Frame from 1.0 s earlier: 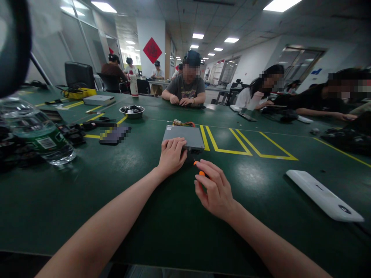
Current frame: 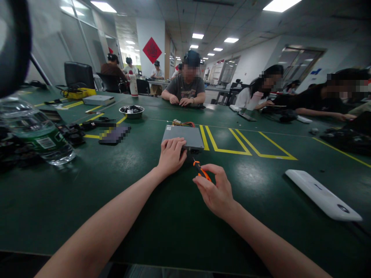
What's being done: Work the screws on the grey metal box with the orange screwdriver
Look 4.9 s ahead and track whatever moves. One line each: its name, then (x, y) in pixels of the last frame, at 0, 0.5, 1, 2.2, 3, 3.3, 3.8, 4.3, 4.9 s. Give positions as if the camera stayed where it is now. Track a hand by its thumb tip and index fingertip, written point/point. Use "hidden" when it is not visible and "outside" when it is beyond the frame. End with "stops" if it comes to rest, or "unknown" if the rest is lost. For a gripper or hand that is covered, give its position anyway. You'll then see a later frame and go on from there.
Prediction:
orange and black screwdriver: (199, 168) (197, 169) (200, 168) (201, 170) (215, 170) (211, 170) (218, 169) (216, 169) (214, 170)
right hand: (200, 181)/(196, 179) (201, 181)/(193, 181) (200, 181)/(199, 178) (203, 185)/(201, 188) (217, 182)/(215, 185) (212, 185)/(210, 188) (215, 178)/(221, 173) (213, 180)/(213, 177) (215, 182)/(210, 178)

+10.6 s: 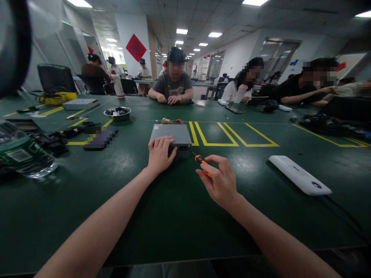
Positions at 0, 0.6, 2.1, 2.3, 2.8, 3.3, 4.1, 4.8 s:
orange and black screwdriver: (201, 162) (202, 160) (198, 161) (199, 161) (191, 163) (189, 162) (185, 164) (186, 164)
right hand: (202, 172)/(201, 166) (206, 171)/(200, 169) (201, 175)/(195, 174) (204, 172)/(200, 172) (196, 176)/(193, 175) (193, 175)/(189, 175) (187, 178)/(182, 175) (186, 177)/(184, 174)

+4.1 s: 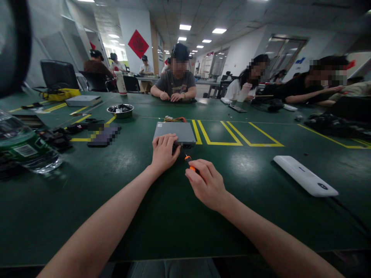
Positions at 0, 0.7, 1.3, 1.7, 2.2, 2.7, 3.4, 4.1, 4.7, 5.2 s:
orange and black screwdriver: (190, 163) (190, 163) (190, 163) (194, 163) (192, 161) (191, 161) (193, 161) (192, 161) (193, 161) (196, 154)
right hand: (191, 177)/(186, 173) (190, 176)/(189, 173) (192, 175)/(188, 168) (196, 171)/(195, 162) (195, 172)/(190, 165) (194, 172)/(192, 164) (195, 171)/(191, 166) (191, 172)/(189, 166) (195, 170)/(193, 164) (196, 161)/(196, 150)

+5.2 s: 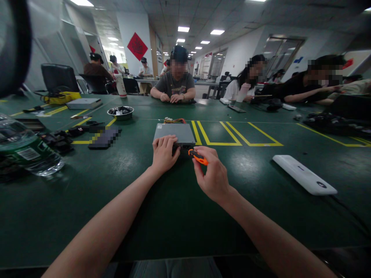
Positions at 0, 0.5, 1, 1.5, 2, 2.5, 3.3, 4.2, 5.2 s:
orange and black screwdriver: (195, 155) (190, 159) (189, 158) (189, 158) (191, 159) (196, 162) (204, 160) (201, 163) (206, 162)
right hand: (195, 161)/(195, 151) (189, 167)/(188, 161) (188, 166)/(187, 162) (190, 166)/(187, 163) (193, 167)/(191, 164) (198, 175)/(194, 175) (207, 173)/(204, 172) (204, 176)/(199, 174) (205, 170)/(210, 164)

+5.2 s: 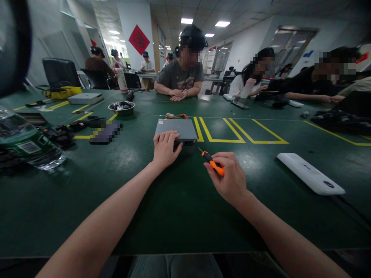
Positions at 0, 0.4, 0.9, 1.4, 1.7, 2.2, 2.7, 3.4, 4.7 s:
right hand: (207, 167)/(213, 160) (208, 166)/(211, 163) (208, 166)/(208, 162) (205, 166)/(209, 162) (209, 164)/(209, 158) (207, 165)/(207, 160) (204, 167)/(202, 165) (201, 169)/(200, 166) (210, 160)/(208, 156)

